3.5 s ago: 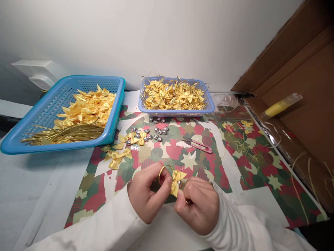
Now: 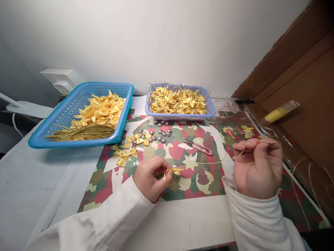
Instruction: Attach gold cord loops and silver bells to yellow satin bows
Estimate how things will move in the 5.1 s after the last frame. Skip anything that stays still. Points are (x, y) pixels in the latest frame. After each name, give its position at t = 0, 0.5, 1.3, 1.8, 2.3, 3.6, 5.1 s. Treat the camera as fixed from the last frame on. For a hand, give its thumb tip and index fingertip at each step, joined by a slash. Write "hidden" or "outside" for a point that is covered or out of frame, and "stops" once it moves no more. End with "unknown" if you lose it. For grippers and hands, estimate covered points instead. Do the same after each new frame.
yellow satin bow with gold loop and bell: (176, 171) (173, 172) (168, 173) (160, 172) (158, 170) (163, 172) (170, 178)
thin sewing needle: (247, 147) (208, 167) (169, 162) (164, 160) (159, 156) (165, 162) (167, 161)
left hand: (169, 171)/(171, 176) (177, 187)/(184, 173) (167, 160)/(167, 175) (159, 157)/(162, 168) (159, 156)/(162, 166) (162, 156)/(163, 167) (163, 169)/(163, 188)
right hand: (263, 142)/(265, 143) (214, 162)/(218, 163) (181, 160)/(177, 156) unknown

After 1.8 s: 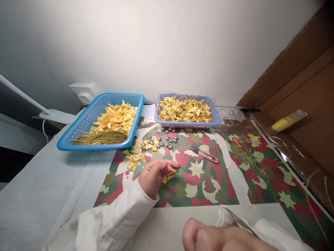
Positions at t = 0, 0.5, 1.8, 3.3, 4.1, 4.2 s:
yellow satin bow with gold loop and bell: (169, 176) (167, 174) (172, 176) (178, 182) (179, 182) (181, 184)
left hand: (168, 162)/(171, 173) (168, 161)/(171, 170) (171, 161)/(172, 171) (171, 173)/(171, 192) (179, 169)/(178, 176) (179, 170)/(177, 178)

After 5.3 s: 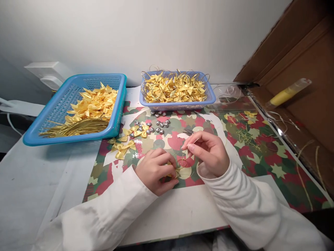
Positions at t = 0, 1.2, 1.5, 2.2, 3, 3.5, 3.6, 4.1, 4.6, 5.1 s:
yellow satin bow with gold loop and bell: (171, 169) (166, 161) (167, 162) (167, 164) (169, 162) (169, 163) (170, 163) (171, 166) stops
thin sewing needle: (192, 144) (194, 145) (188, 146) (191, 144) (220, 127) (212, 127) hidden hidden hidden hidden
left hand: (177, 178)/(172, 179) (167, 161)/(172, 154) (178, 159)/(178, 160) (177, 161)/(175, 165) (169, 157)/(169, 161) (168, 157)/(168, 163) (168, 157)/(168, 163) (169, 159)/(168, 165) stops
right hand: (188, 145)/(189, 148) (189, 148)/(190, 151) (186, 146)/(186, 149) (191, 142)/(191, 145) (215, 128)/(215, 132) (210, 126)/(210, 129) (193, 135)/(194, 130) (175, 157)/(171, 157) (175, 163)/(175, 162) (173, 161)/(175, 164)

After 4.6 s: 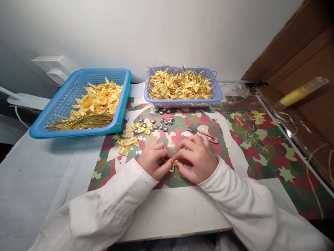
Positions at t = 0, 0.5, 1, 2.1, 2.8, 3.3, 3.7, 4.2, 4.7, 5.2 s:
yellow satin bow with gold loop and bell: (174, 164) (173, 164) (172, 163) (172, 164) (172, 165) (171, 167) (171, 155) (161, 145) (174, 159) (177, 156)
left hand: (173, 158)/(172, 163) (173, 160)/(172, 164) (170, 157)/(169, 163) (172, 158)/(171, 162) (170, 160)/(171, 165) (168, 163)/(169, 168) (167, 151)/(171, 155) (156, 139)/(156, 136) (174, 156)/(171, 148) (174, 161)/(173, 159)
right hand: (179, 161)/(179, 160) (177, 160)/(178, 162) (175, 160)/(180, 163) (179, 152)/(178, 155) (182, 147)/(181, 150) (187, 143)/(185, 150) (192, 180)/(193, 184) (199, 149)/(193, 142) (179, 157)/(181, 162) (183, 151)/(183, 159)

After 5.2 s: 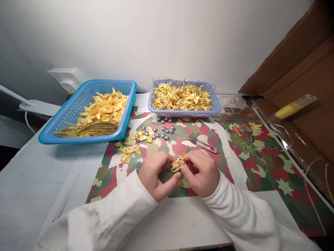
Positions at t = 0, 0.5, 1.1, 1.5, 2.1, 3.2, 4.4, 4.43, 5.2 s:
left hand: (174, 170)/(173, 168) (171, 164)/(169, 171) (173, 167)/(171, 174) (171, 167)/(168, 175) (185, 173)/(179, 168) (171, 164)/(172, 165) (171, 166)/(172, 169) (171, 166)/(172, 169) (176, 173)/(171, 176)
right hand: (184, 161)/(183, 168) (181, 163)/(180, 167) (179, 163)/(176, 163) (181, 156)/(180, 161) (181, 164)/(180, 168) (181, 162)/(182, 169) (184, 165)/(183, 171) (184, 165)/(183, 171) (185, 168)/(187, 175)

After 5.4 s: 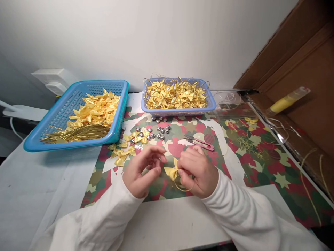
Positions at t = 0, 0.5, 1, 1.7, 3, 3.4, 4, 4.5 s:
yellow satin bow with gold loop and bell: (173, 172) (172, 167) (173, 164) (174, 164) (173, 172) (172, 174) (171, 170) (167, 163)
pink thread snips: (201, 143) (201, 143) (201, 143) (201, 143) (201, 143) (201, 143) (199, 142) (196, 160)
left hand: (166, 170)/(168, 160) (174, 168)/(170, 163) (174, 167)/(169, 161) (170, 175)/(167, 170) (169, 165)/(166, 184) (169, 168)/(170, 186) (165, 166)/(169, 185) (161, 162)/(163, 180)
right hand: (182, 169)/(183, 176) (183, 162)/(187, 163) (177, 168)/(181, 165) (180, 166)/(181, 172) (175, 172)/(181, 180) (173, 169)/(179, 180) (193, 145)/(199, 141) (198, 154)/(196, 157)

